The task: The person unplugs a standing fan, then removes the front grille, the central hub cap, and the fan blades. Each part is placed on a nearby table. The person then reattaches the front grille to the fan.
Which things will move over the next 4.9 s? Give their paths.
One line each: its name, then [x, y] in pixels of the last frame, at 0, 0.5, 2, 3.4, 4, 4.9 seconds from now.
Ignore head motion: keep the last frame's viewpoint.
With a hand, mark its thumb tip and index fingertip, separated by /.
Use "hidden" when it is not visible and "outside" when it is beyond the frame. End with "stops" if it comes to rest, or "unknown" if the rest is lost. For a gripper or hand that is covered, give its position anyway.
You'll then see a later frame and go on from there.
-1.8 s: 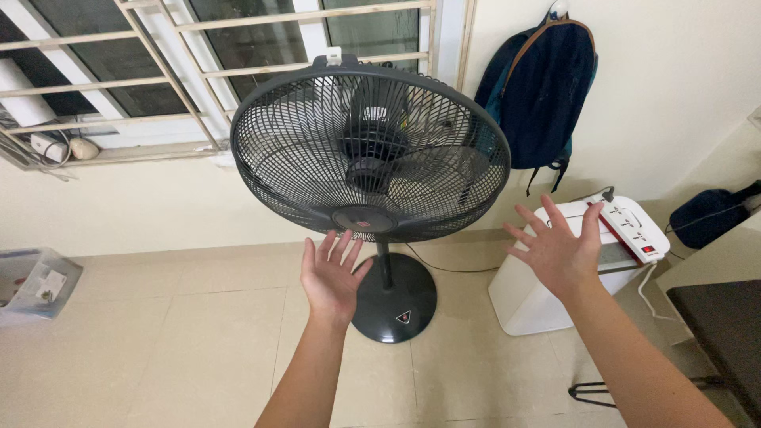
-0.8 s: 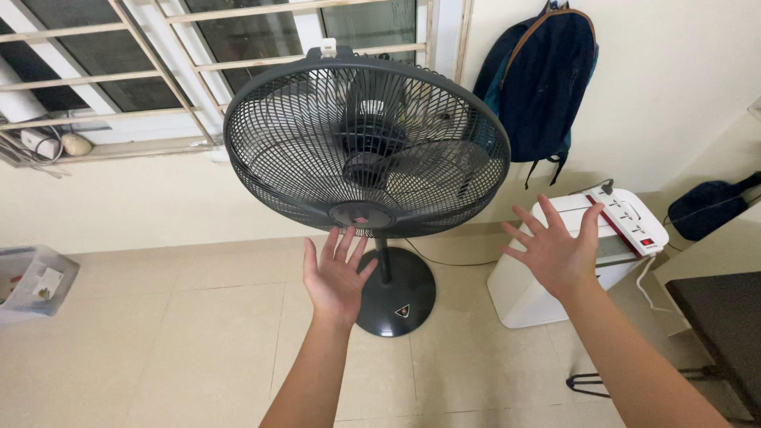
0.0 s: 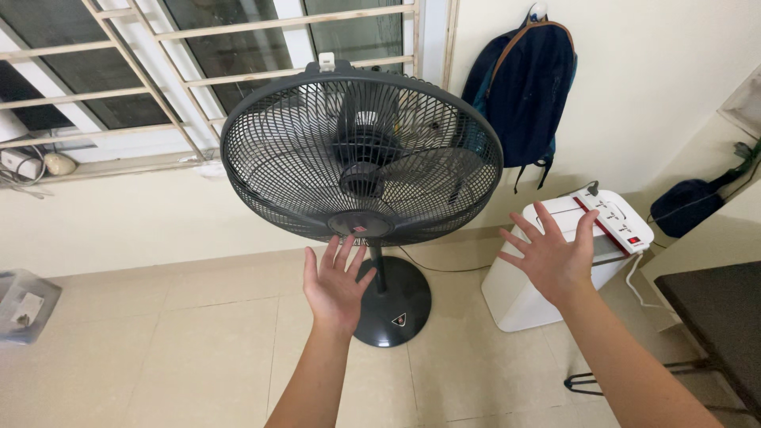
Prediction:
left hand: [305, 251]/[337, 236] [319, 251]/[349, 239] [587, 193]/[571, 194] [649, 178]/[614, 163] [636, 200]/[610, 180] [605, 220]/[601, 194]
right hand: [602, 210]/[533, 203] [618, 215]/[546, 207] outside/[755, 209] [681, 189]/[703, 177] [642, 209]/[662, 192] [609, 243]/[628, 225]

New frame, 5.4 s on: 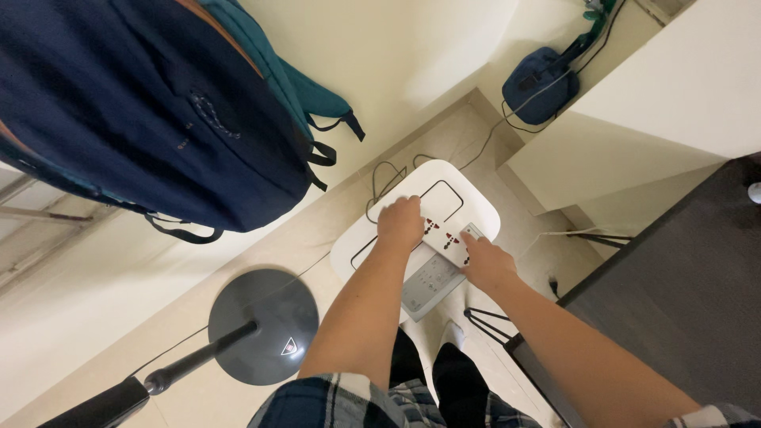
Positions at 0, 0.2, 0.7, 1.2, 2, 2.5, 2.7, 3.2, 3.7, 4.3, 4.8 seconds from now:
grey power plug: hidden hidden hidden hidden [418, 191] [347, 162] [312, 162] [328, 236] [423, 322] [423, 369] [427, 365]
left hand: [422, 220]/[415, 209] [419, 219]/[413, 213] [408, 212]/[410, 215] [412, 210]/[406, 210] [417, 188]/[412, 193] [338, 161]/[330, 181] [292, 163]/[289, 193] [304, 239]/[302, 262] [413, 336]/[396, 335] [455, 414]/[443, 398] [410, 348]/[387, 314]
right hand: [461, 272]/[462, 234] [463, 270]/[461, 234] [463, 271]/[459, 232] [465, 271]/[462, 232] [469, 270]/[463, 230] [462, 265]/[460, 226] [457, 264]/[464, 228] [427, 242]/[437, 227] [376, 252]/[360, 292] [393, 288]/[373, 291] [419, 319]/[399, 312]

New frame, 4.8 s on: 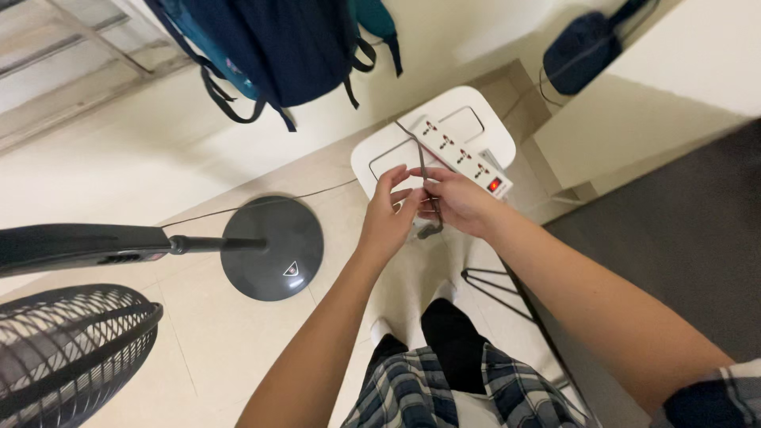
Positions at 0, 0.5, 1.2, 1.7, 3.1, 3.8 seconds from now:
grey power plug: [427, 231] [433, 235] [442, 226] [447, 227] [441, 205] [441, 205]
left hand: [417, 193]/[402, 168] [447, 199]/[445, 193] [458, 201]/[451, 201] [455, 193]/[458, 210] [279, 221]/[330, 195] [118, 399]/[178, 317]
right hand: [429, 181]/[411, 176] [439, 216]/[434, 207] [450, 214]/[449, 208] [452, 207]/[452, 203] [604, 204]/[535, 196] [448, 192]/[387, 188]

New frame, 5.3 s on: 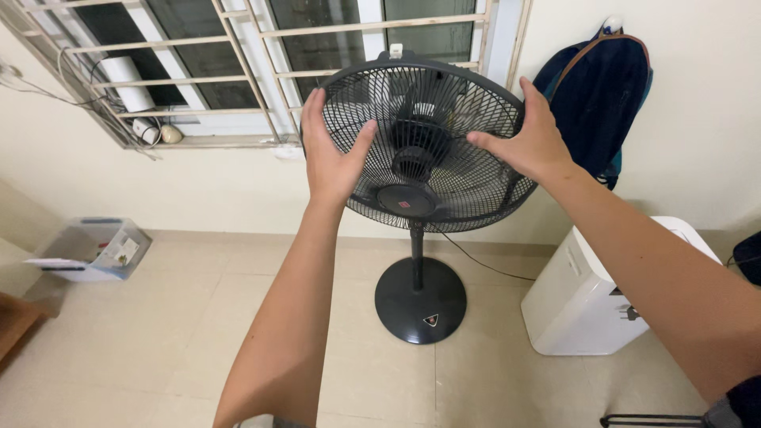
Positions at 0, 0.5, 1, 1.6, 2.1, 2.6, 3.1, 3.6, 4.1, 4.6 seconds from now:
dark grey front fan grille: [419, 155] [417, 152] [417, 169] [415, 173] [419, 176] [428, 174] [430, 177] stops
black standing fan: [414, 163] [410, 154] [420, 156] [421, 148] [411, 145] [406, 141] [403, 146] stops
left hand: [373, 126]/[318, 91] [406, 88]/[370, 44] [429, 65]/[405, 51] [423, 48]/[400, 57] [419, 41]/[405, 58] [417, 43]/[399, 50] [423, 28]/[408, 48] [424, 26]/[412, 44] [430, 30]/[406, 48] [446, 54]/[411, 60]
right hand: [472, 141]/[529, 79] [454, 144]/[484, 73] [440, 138]/[453, 65] [442, 136]/[455, 62] [436, 123]/[452, 59] [430, 102]/[452, 58] [417, 116]/[458, 67] [422, 115]/[466, 71] [425, 116]/[473, 79] [430, 118]/[470, 72]

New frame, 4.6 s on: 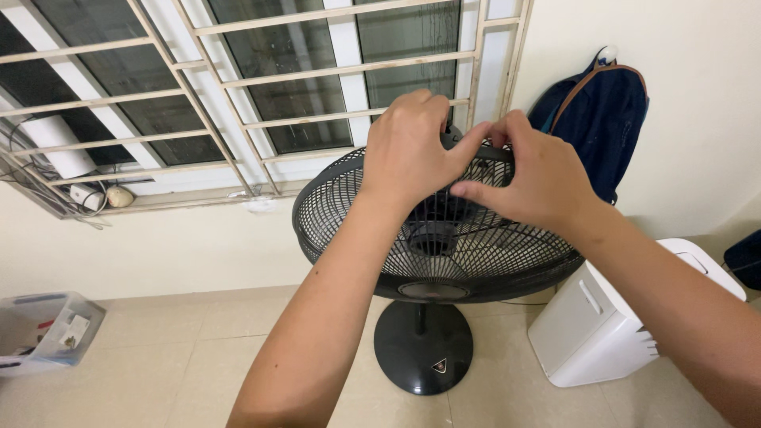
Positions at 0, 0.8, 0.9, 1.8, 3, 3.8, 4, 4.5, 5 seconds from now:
dark grey front fan grille: [438, 232] [446, 230] [446, 230] [448, 245] [436, 302] [449, 338] [457, 342] [493, 364] [503, 369]
left hand: [480, 129]/[436, 136] [455, 119]/[437, 132] [455, 117]/[437, 127] [458, 140]/[439, 150] [428, 249]/[414, 260] [441, 289]/[423, 301] [450, 295]/[432, 307] [461, 315]/[443, 326] [445, 305]/[425, 322]
right hand: [459, 196]/[500, 141] [457, 132]/[436, 126] [454, 130]/[433, 127] [455, 141]/[454, 140] [452, 143]/[455, 132] [550, 226]/[586, 192] [570, 276]/[594, 251] [588, 359]/[598, 371] [607, 377]/[591, 369]

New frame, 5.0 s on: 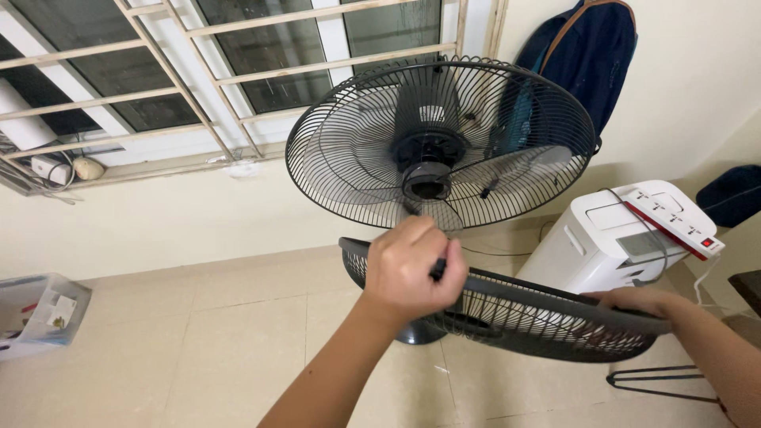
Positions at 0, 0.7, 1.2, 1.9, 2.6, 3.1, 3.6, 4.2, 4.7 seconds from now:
dark grey front fan grille: [502, 307] [481, 269] [546, 277] [668, 310] outside outside outside outside outside
left hand: [453, 242]/[434, 259] [426, 184]/[409, 206] [475, 184]/[448, 198] [486, 185]/[484, 210] [694, 177]/[668, 203] outside outside outside outside
right hand: [593, 308]/[579, 303] [624, 262]/[622, 266] [702, 235]/[695, 257] outside outside outside outside outside outside

